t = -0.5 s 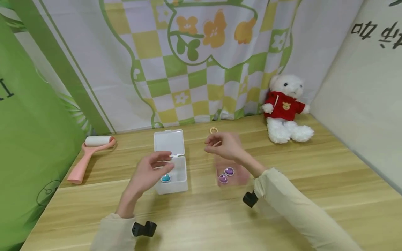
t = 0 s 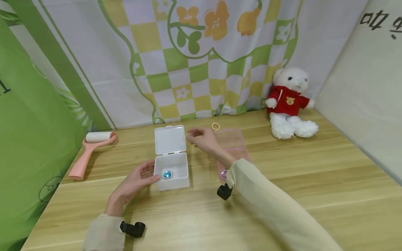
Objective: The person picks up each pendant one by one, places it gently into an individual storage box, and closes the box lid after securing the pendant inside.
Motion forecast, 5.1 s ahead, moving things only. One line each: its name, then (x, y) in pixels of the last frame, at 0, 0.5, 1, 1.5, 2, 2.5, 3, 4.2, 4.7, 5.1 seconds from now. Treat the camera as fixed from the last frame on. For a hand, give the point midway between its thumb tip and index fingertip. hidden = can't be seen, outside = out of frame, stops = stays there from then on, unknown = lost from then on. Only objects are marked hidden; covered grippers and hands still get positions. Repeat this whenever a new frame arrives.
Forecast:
left hand: (162, 167) (162, 168) (163, 168) (162, 170) (160, 171) (160, 170) (162, 172) (211, 156) (222, 163) (223, 165)
right hand: (191, 135) (185, 128) (184, 130) (185, 157) (187, 170) (187, 170) (186, 170) (230, 137) (249, 138) (250, 138)

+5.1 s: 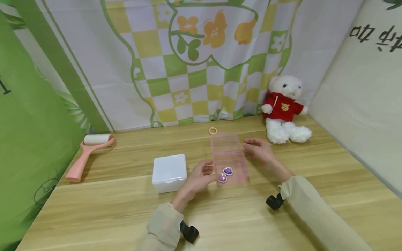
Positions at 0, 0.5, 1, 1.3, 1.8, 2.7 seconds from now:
right hand: (246, 142) (240, 135) (240, 133) (244, 132) (249, 155) (247, 167)

